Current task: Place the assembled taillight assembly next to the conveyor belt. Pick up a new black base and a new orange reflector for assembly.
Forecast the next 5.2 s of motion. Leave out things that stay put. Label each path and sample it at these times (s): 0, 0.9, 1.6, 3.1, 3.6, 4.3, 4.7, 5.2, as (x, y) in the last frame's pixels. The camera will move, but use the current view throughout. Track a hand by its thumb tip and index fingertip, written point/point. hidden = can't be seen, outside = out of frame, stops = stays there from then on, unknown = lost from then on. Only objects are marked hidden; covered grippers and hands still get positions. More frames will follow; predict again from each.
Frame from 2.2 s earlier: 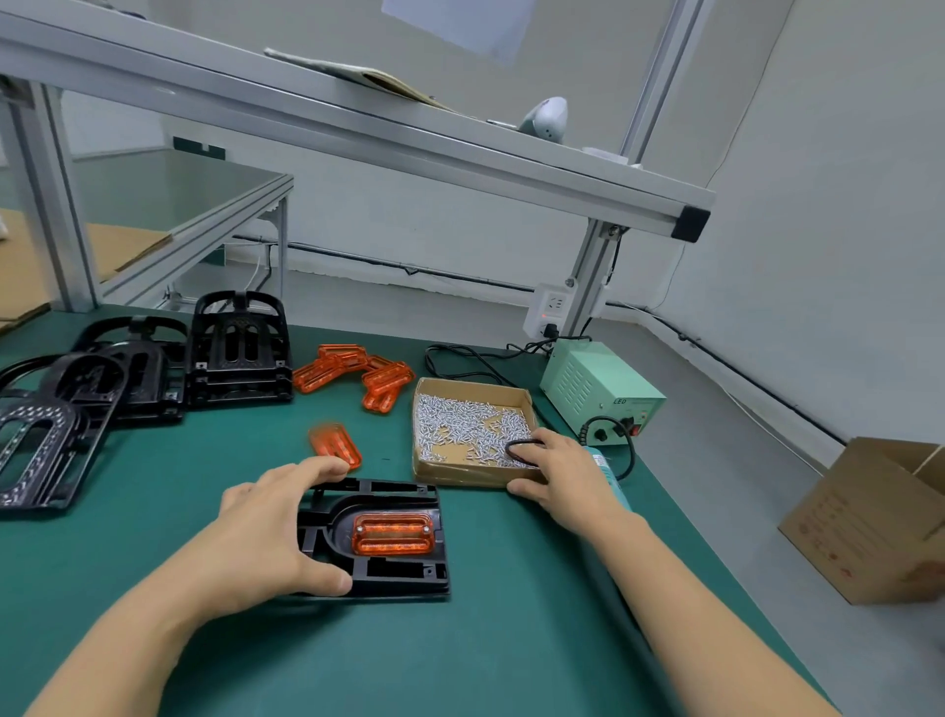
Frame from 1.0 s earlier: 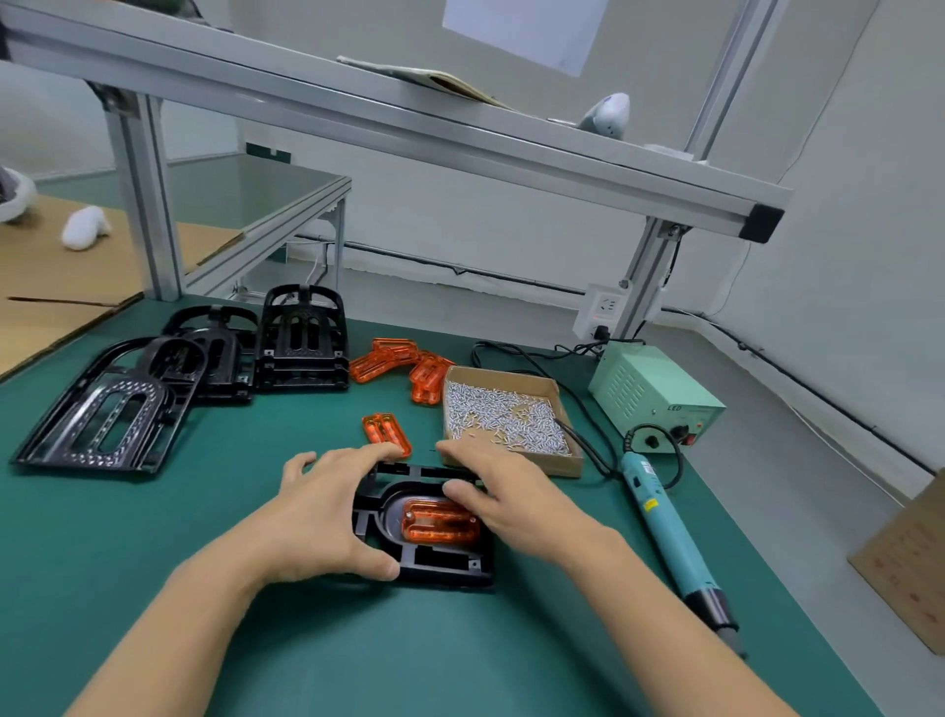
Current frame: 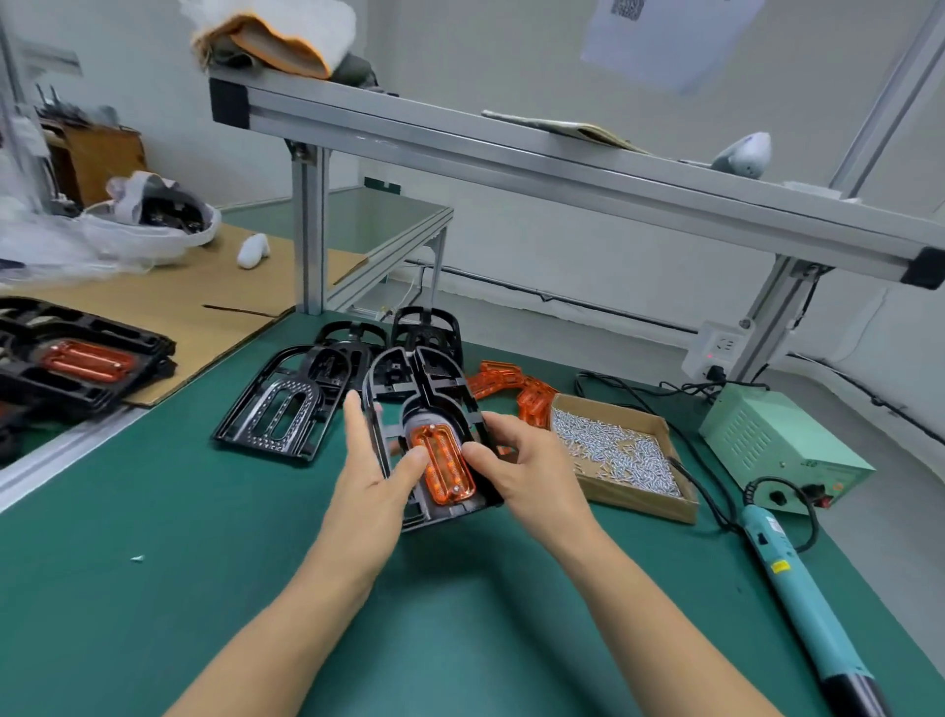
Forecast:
black base with orange reflector fitted: (430, 439) (38, 388) outside (12, 476) outside stops
black plastic base: (286, 405) (286, 405) (286, 405) (286, 405) (286, 405) (296, 402) (317, 384) (481, 423)
left hand: (421, 441)/(351, 375) outside outside outside (67, 368)/(52, 326) (266, 397)/(243, 368) (301, 373)/(266, 351) (463, 428)/(451, 407)
right hand: (462, 444)/(457, 424) (69, 380)/(61, 347) outside (91, 454)/(35, 399) (189, 430)/(149, 368) (304, 432)/(324, 383) (329, 415)/(345, 361) (495, 456)/(500, 410)

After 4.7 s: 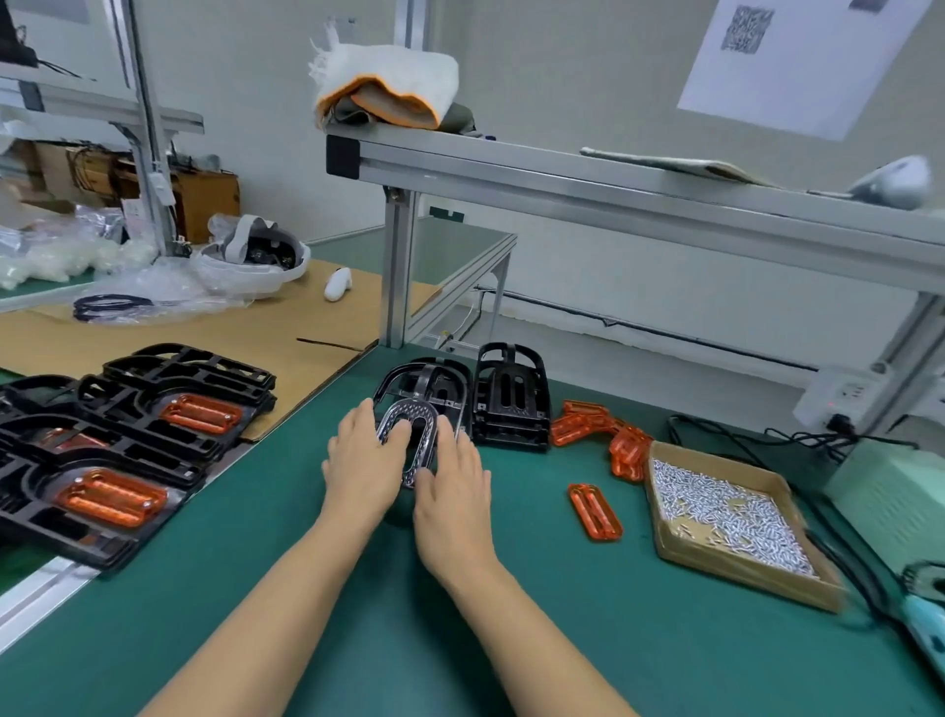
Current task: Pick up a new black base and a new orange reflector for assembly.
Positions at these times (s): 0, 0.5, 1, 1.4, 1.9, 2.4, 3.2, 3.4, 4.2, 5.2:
black plastic base: (413, 429) (592, 484) (596, 546) (611, 600) (607, 626) (611, 628) (614, 635) (613, 637) (617, 635) (627, 645)
orange reflector: (594, 512) (594, 512) (594, 512) (594, 512) (592, 507) (654, 514) (693, 635) (680, 643) (716, 667) (851, 704)
teal electric screwdriver: (927, 627) (927, 627) (927, 627) (927, 627) (927, 627) (927, 627) (927, 627) (927, 627) (927, 627) outside
left hand: (400, 418)/(365, 393) (574, 490)/(555, 462) (546, 456)/(546, 477) (564, 554)/(551, 495) (562, 563)/(555, 506) (569, 552)/(565, 497) (575, 560)/(596, 534) (575, 559)/(597, 541) (614, 578)/(608, 544) (716, 522)/(723, 533)
right hand: (428, 464)/(443, 407) (609, 523)/(615, 472) (677, 624)/(622, 551) outside/(601, 616) (583, 511)/(613, 508) (635, 541)/(644, 484) (663, 655)/(652, 598) (650, 659)/(643, 617) (674, 655)/(655, 600) outside

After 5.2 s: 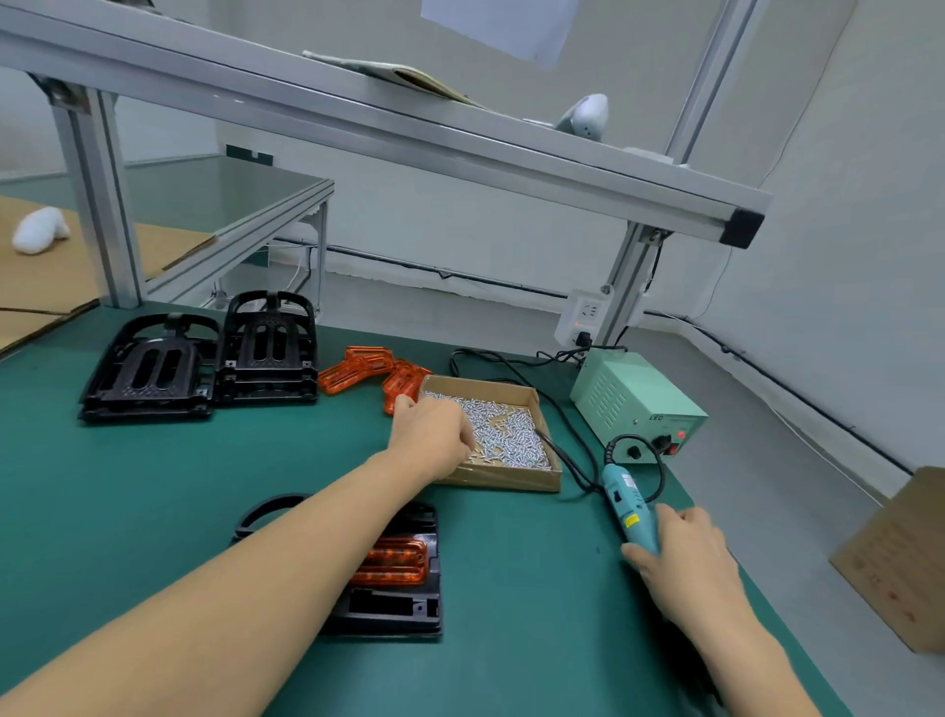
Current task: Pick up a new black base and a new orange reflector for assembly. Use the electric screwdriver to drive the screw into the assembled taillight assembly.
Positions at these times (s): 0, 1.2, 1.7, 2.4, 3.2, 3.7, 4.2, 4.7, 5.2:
black plastic base: (362, 574) (362, 574) (362, 574) (362, 574) (340, 568) stops
teal electric screwdriver: (650, 547) (749, 452) (713, 427) (696, 438) (523, 405) (487, 406) (487, 406) (471, 407) (458, 404)
small silver screw: hidden (448, 451) (449, 480) (462, 484) (439, 539) (431, 548) stops
left hand: (467, 438)/(474, 446) (442, 464)/(451, 453) (438, 494)/(451, 478) (447, 507)/(459, 494) (424, 631)/(434, 566) (420, 618)/(432, 563) (419, 612)/(434, 552) (422, 618)/(435, 558) (420, 620)/(434, 562)
right hand: (624, 540)/(652, 529) (684, 417)/(695, 403) (663, 365)/(686, 375) (643, 382)/(666, 388) (479, 394)/(499, 382) (449, 401)/(466, 391) (451, 405)/(466, 385) (428, 410)/(450, 405) (416, 420)/(430, 406)

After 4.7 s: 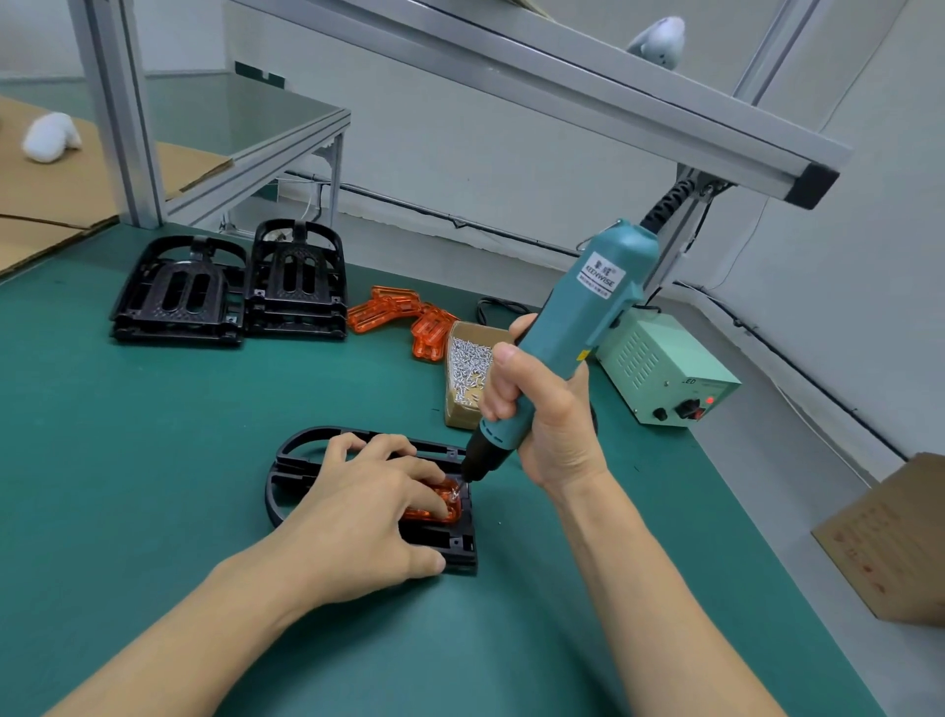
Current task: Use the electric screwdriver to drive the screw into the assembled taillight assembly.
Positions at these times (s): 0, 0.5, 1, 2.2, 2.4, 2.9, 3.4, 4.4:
teal electric screwdriver: (564, 343) (555, 340) (538, 333) (724, 406) (719, 405) (707, 406) (721, 408) (731, 378)
left hand: (458, 553)/(468, 499) (456, 555)/(468, 502) (455, 553)/(464, 500) (504, 366)/(507, 370) (499, 387)/(503, 388) (481, 371)/(487, 382) (502, 382)/(504, 390) (447, 426)/(458, 407)
right hand: (482, 351)/(509, 347) (470, 360)/(489, 346) (461, 361)/(474, 346) (651, 363)/(670, 368) (648, 364)/(667, 368) (640, 365)/(660, 369) (651, 366)/(671, 371) (671, 323)/(690, 334)

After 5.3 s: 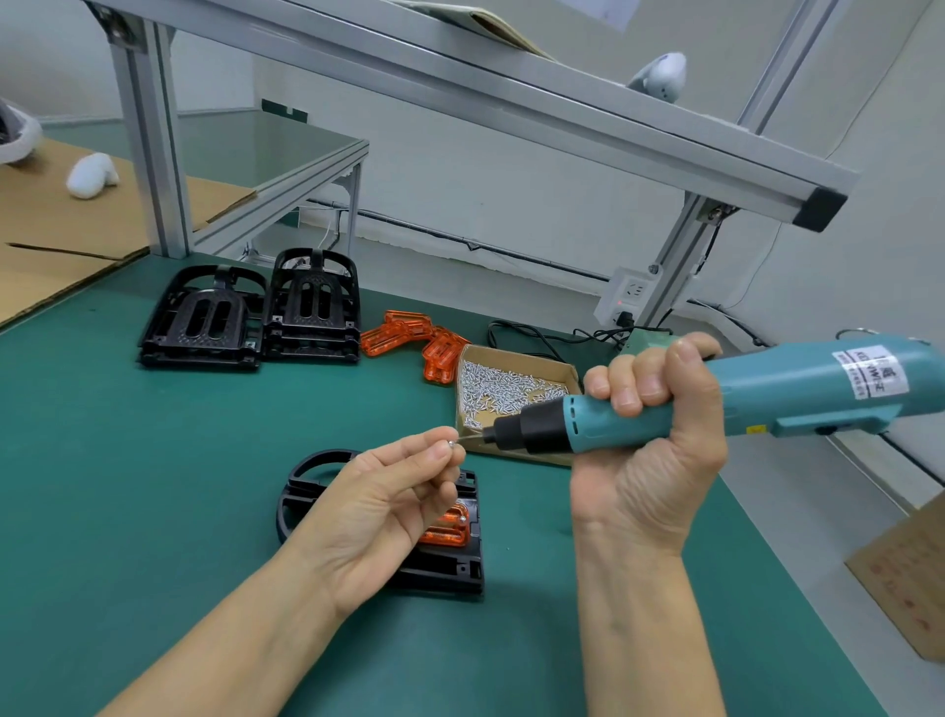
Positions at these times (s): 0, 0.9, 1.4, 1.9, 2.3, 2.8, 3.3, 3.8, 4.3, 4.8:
black plastic base: (387, 525) (387, 525) (387, 525) (387, 525) (387, 525) (387, 525) (403, 523) (413, 525) stops
teal electric screwdriver: (731, 396) (721, 402) (709, 424) (706, 427) (696, 400) (684, 394) (529, 369) (444, 359) (388, 338) (401, 349)
small silver screw: (453, 442) (454, 445) (450, 442) (451, 445) (455, 455) (442, 444) (397, 499) (374, 514) stops
left hand: (451, 458)/(465, 437) (448, 460)/(461, 440) (445, 456)/(452, 436) (448, 461)/(460, 443) (449, 469)/(466, 455) (447, 463)/(459, 429) (377, 468)/(391, 425) (367, 490)/(387, 438) stops
right hand: (663, 347)/(682, 355) (653, 354)/(676, 359) (639, 367)/(656, 376) (650, 372)/(666, 385) (626, 357)/(648, 351) (624, 344)/(644, 347) (493, 350)/(515, 347) (430, 358)/(449, 354) (372, 359)/(382, 340) (380, 366)/(408, 353)

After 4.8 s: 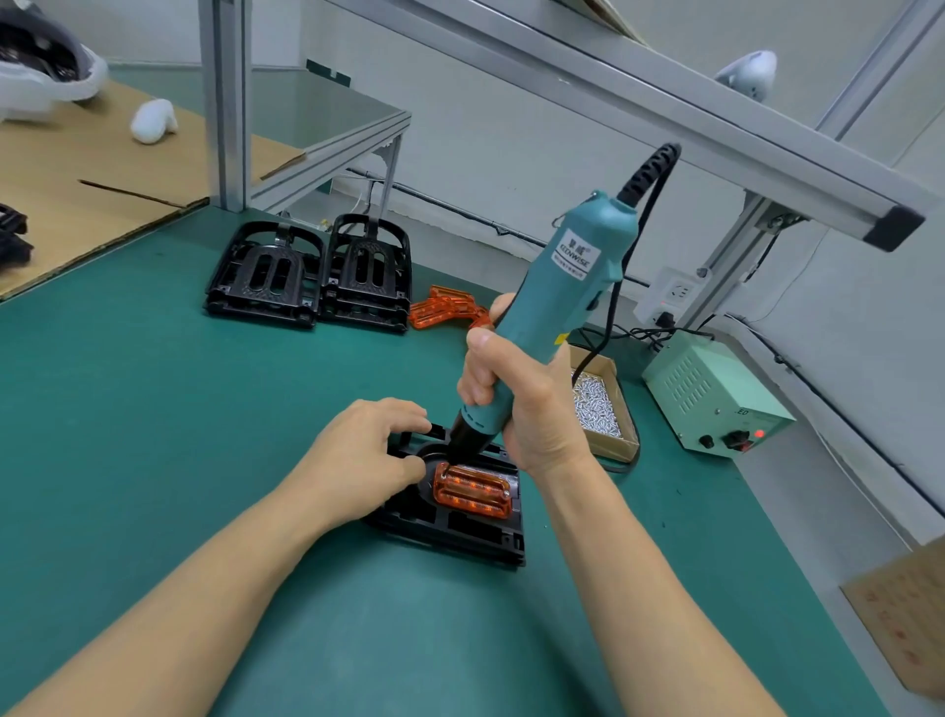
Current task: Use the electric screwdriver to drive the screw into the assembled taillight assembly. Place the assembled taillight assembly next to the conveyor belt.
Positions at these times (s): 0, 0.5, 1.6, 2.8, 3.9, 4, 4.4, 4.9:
black plastic base: (446, 494) (445, 498) (443, 492) (444, 492) (439, 398) (435, 390) (384, 379) (204, 341)
orange reflector: (472, 491) (473, 495) (472, 496) (473, 496) (454, 431) (447, 426) (391, 411) (213, 360)
teal electric screwdriver: (543, 318) (554, 328) (767, 495) (730, 544) (721, 538) stops
small silver screw: hidden hidden hidden hidden (467, 466) (457, 462) (404, 443) (237, 385)
small silver screw: (442, 478) (443, 483) (438, 484) (440, 485) (443, 390) (439, 386) (382, 374) (198, 329)
left hand: (415, 454)/(436, 415) (419, 455)/(435, 414) (415, 451)/(438, 422) (413, 453)/(440, 419) (442, 424)/(413, 349) (433, 414)/(411, 340) (374, 388)/(360, 331) (174, 341)/(160, 296)
right hand: (461, 336)/(491, 327) (463, 347)/(483, 327) (714, 443)/(725, 466) (658, 432)/(689, 452) (481, 405)/(480, 374) (474, 406)/(474, 374) (422, 391)/(437, 332) (255, 327)/(266, 285)

